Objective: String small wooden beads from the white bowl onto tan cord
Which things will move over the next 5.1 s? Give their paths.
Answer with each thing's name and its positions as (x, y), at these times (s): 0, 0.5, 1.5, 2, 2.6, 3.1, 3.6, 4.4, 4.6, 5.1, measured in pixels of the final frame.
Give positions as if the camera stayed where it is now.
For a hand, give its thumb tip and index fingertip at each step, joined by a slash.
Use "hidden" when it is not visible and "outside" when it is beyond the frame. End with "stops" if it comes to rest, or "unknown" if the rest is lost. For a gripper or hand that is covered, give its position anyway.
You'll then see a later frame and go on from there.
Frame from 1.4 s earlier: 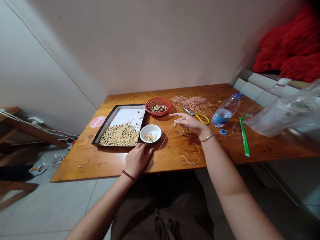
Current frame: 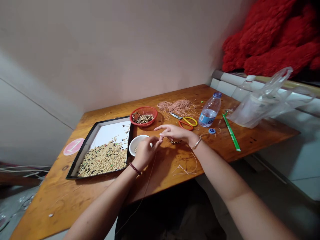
black and tan beaded strand: (174, 141) (174, 138) (174, 137) (176, 137) (185, 138) (183, 138) stops
red and yellow handled scissors: (185, 121) (185, 121) (185, 121) (185, 121) (185, 121) (185, 121) (183, 119) (206, 151) (208, 177) (197, 179)
long piece of tan cord: (149, 181) (144, 185) (142, 186) (141, 186) (141, 197) (143, 198) (143, 200) (141, 203) (143, 202) (143, 200)
left hand: (162, 140)/(161, 142) (156, 139)/(155, 140) (153, 137)/(154, 137) (153, 138)/(154, 138) (163, 149)/(160, 152) (161, 158)/(160, 161) (162, 159)/(161, 161) (163, 160)/(161, 162) (162, 159)/(161, 162) (165, 158)/(164, 161)
right hand: (160, 135)/(154, 131) (162, 123)/(157, 130) (163, 132)/(165, 138) (164, 134)/(167, 138) (174, 137)/(177, 138) (184, 124)/(183, 122) (188, 126)/(189, 122) (199, 160)/(204, 159) (205, 185)/(204, 185) (191, 167)/(193, 190)

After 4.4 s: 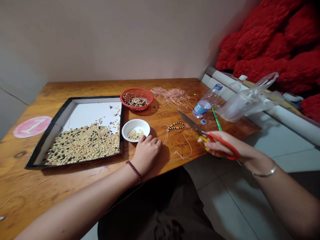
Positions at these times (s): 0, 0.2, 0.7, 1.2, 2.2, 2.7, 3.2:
red and yellow handled scissors: (206, 137) (208, 159) (195, 162) (188, 159) (188, 158) (188, 161) (188, 161)
long piece of tan cord: (136, 190) (138, 188) (140, 187) stops
left hand: (159, 145)/(157, 148) (160, 145)/(158, 148) (163, 144)/(160, 147) (164, 145)/(162, 147) (166, 147)/(164, 148) stops
right hand: (203, 144)/(204, 144) (210, 166)/(203, 167) (190, 152)/(190, 173) (182, 146)/(185, 167) stops

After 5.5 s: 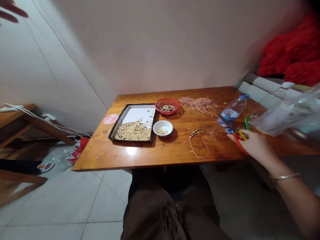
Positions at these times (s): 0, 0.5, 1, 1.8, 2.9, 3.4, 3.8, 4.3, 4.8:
red and yellow handled scissors: (237, 135) (219, 131) (219, 136) stops
long piece of tan cord: hidden hidden (96, 118) (140, 201) (193, 215) (195, 185) (185, 195) (188, 187) (189, 173)
right hand: (230, 136)/(236, 136) (217, 132)/(222, 135) (173, 133)/(172, 124) (176, 187)/(178, 209) unknown

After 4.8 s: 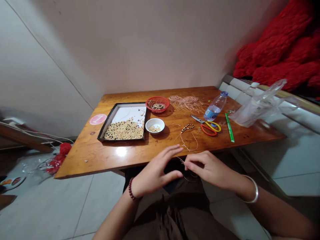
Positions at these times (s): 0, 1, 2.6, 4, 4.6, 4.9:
long piece of tan cord: (182, 163) (171, 142) (93, 133) (94, 141) stops
left hand: (176, 169)/(176, 149) (169, 152)/(173, 125) (81, 118)/(80, 118) (118, 191)/(118, 191) (173, 157)/(172, 157) (175, 140)/(174, 140)
right hand: (187, 160)/(190, 169) (183, 120)/(176, 126) unknown

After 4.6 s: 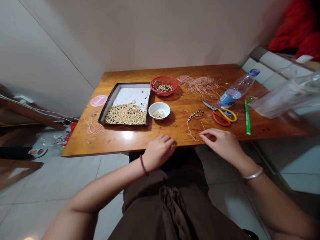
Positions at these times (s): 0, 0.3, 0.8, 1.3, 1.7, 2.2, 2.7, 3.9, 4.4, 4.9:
black and tan beaded strand: (197, 115) (197, 115) (197, 115) (193, 118) (177, 117) (167, 116) (169, 117) (171, 113) stops
left hand: (175, 147)/(175, 146) (180, 128)/(178, 128) (178, 126)/(178, 128) (177, 118)/(176, 118) (170, 110)/(170, 108) (162, 110)/(165, 107) (160, 106)/(162, 104) (163, 108)/(163, 111) (169, 116)/(169, 116) (166, 111)/(163, 108)
right hand: (203, 136)/(202, 135) (192, 130)/(192, 130) (192, 129)/(193, 131) (206, 103)/(206, 105) (184, 95)/(184, 97) (163, 109)/(161, 110) (163, 109)/(160, 111) (165, 105)/(165, 109) stops

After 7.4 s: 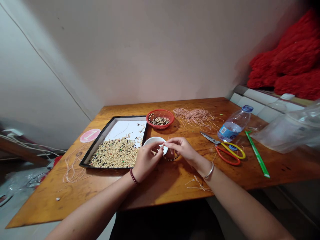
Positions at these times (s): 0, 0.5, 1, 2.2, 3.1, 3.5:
black and tan beaded strand: (171, 156) (172, 154) (172, 150) (173, 147) (166, 149) (165, 149)
left hand: (164, 148)/(165, 143) (165, 146)/(165, 145) (161, 143)/(160, 143) (158, 143)/(159, 144) (159, 140)/(156, 143) (160, 140)/(156, 143)
right hand: (164, 144)/(164, 147) (167, 141)/(166, 143) (169, 138)/(169, 140) (171, 133)/(172, 137) (170, 138)/(169, 139) (171, 138)/(170, 139)

